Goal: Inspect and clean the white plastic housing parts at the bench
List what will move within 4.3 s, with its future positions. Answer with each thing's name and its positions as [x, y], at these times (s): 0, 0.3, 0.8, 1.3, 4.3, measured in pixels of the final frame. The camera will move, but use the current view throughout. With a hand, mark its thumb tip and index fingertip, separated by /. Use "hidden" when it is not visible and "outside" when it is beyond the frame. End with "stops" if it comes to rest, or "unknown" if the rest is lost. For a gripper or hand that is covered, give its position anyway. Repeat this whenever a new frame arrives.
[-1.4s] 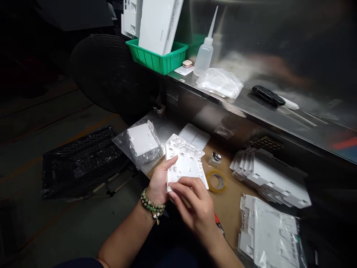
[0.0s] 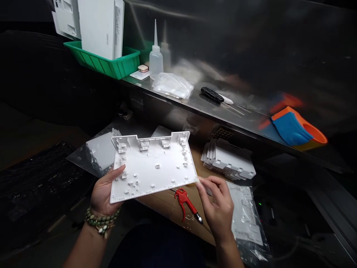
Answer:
white plastic housing panel: [153, 167] [151, 178] [155, 188] [161, 184] [67, 222]
red air blow gun: [183, 198] [183, 198] [183, 198] [183, 198] [132, 229]
small white wiping pad: [196, 179] [209, 169] [205, 159] [173, 170] [193, 176]
left hand: [125, 170]/[131, 156] [119, 180]/[119, 157] [124, 191]/[126, 165] [160, 188]/[159, 165] [69, 235]/[66, 233]
right hand: [199, 186]/[197, 178] [213, 172]/[212, 167] [209, 162]/[207, 158] [176, 176]/[173, 170] [133, 237]/[140, 230]

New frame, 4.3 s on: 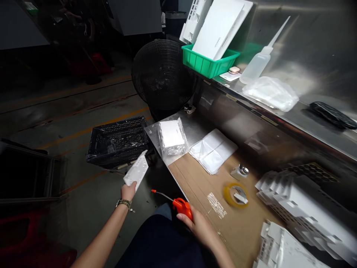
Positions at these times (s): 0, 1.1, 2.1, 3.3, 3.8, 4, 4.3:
white plastic housing panel: [137, 170] hidden [260, 233] [213, 195] [202, 174] [203, 174] [231, 182]
red air blow gun: [181, 207] [215, 201] [218, 205] stops
clear plastic bag: [213, 150] [213, 150] [213, 150] [220, 148] [219, 146] stops
right hand: [179, 214]/[181, 212] [216, 199]/[217, 198] outside [247, 211]/[236, 201] [229, 173]/[219, 172] [229, 174]/[219, 173] [252, 203]/[236, 189]

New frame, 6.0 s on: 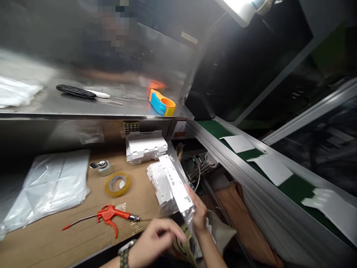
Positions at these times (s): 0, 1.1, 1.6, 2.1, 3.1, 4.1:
white plastic housing panel: [177, 186] [167, 176] [165, 173] stops
white plastic housing panel: [238, 143] [238, 143] [241, 139] [237, 140] [69, 213] [77, 199]
clear plastic bag: [179, 191] [169, 179] [167, 176] stops
left hand: [177, 229]/[186, 235] [156, 172]/[147, 172] [138, 187]/[134, 185] [127, 177]/[127, 170] unknown
right hand: [188, 204]/[187, 191] [177, 175]/[178, 174] [226, 123]/[228, 122] [266, 142]/[262, 134] [128, 191]/[113, 185] [124, 200]/[118, 189]

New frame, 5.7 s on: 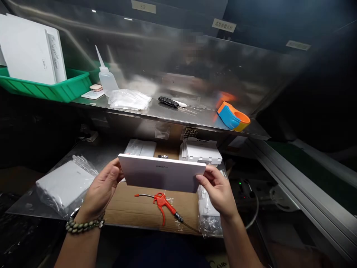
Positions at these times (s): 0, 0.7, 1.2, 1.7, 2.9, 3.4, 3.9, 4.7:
white plastic housing panel: [162, 173] [166, 178] [150, 185] [146, 183] [117, 166] [115, 167] [77, 177] [80, 175]
small white wiping pad: hidden hidden hidden hidden [98, 197] [83, 208] [164, 158] [163, 159]
left hand: [118, 168]/[126, 160] [106, 182]/[121, 178] [117, 174]/[138, 171] [103, 184]/[126, 173] [89, 189]/[109, 164] [87, 190]/[110, 165] [51, 204]/[51, 176] [52, 198]/[61, 168]
right hand: [199, 176]/[196, 170] [202, 187]/[201, 185] [186, 189]/[183, 188] [177, 181]/[177, 177] [104, 200]/[100, 193] [97, 209]/[87, 205] [165, 155]/[168, 155] [165, 157]/[165, 158]

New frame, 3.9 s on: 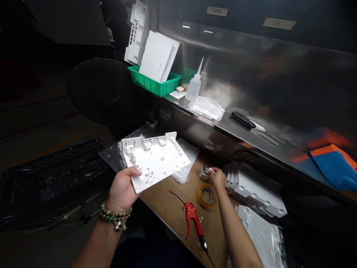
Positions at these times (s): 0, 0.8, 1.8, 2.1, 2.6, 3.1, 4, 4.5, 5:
white plastic housing panel: [156, 159] [159, 159] [166, 169] [167, 168] [163, 170] [157, 173] [160, 191] [167, 192] [171, 193]
small white wiping pad: [209, 170] [207, 171] [159, 199] [159, 202] [207, 187] [204, 186] [208, 164] [212, 167] [184, 176]
left hand: [143, 174]/[141, 150] [144, 170]/[147, 146] [162, 179]/[157, 148] [160, 180]/[154, 148] [136, 185]/[142, 148] [129, 190]/[131, 151] [127, 206]/[134, 164] [137, 208]/[144, 164] [168, 208]/[168, 171]
right hand: [211, 168]/[213, 169] [210, 171]/[208, 171] [161, 203]/[156, 199] [165, 203]/[161, 199] [212, 191]/[209, 187] [207, 194]/[204, 190] [210, 167]/[208, 165] [216, 171]/[214, 169] [186, 185]/[183, 180]

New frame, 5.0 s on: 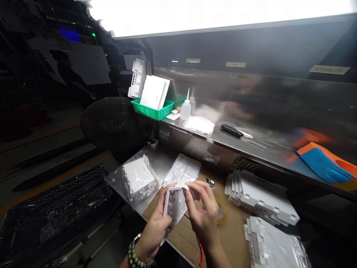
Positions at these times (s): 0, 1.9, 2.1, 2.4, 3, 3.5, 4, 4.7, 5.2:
white plastic housing panel: [176, 205] [59, 260] [76, 257] [99, 251] [91, 247] [64, 256] [164, 219] [237, 251] [232, 250]
red air blow gun: [200, 249] hidden [176, 235] outside [160, 262] [164, 255] [178, 242] [192, 228] [192, 228]
small white wiping pad: [185, 186] [214, 211] [214, 211] [214, 211] [214, 211] [214, 211] [214, 211] hidden hidden
left hand: [174, 219]/[171, 185] outside outside [82, 260]/[88, 255] [82, 261]/[84, 258] [70, 264]/[68, 253] [147, 220]/[149, 212] [183, 184]/[182, 184] [186, 178]/[186, 178]

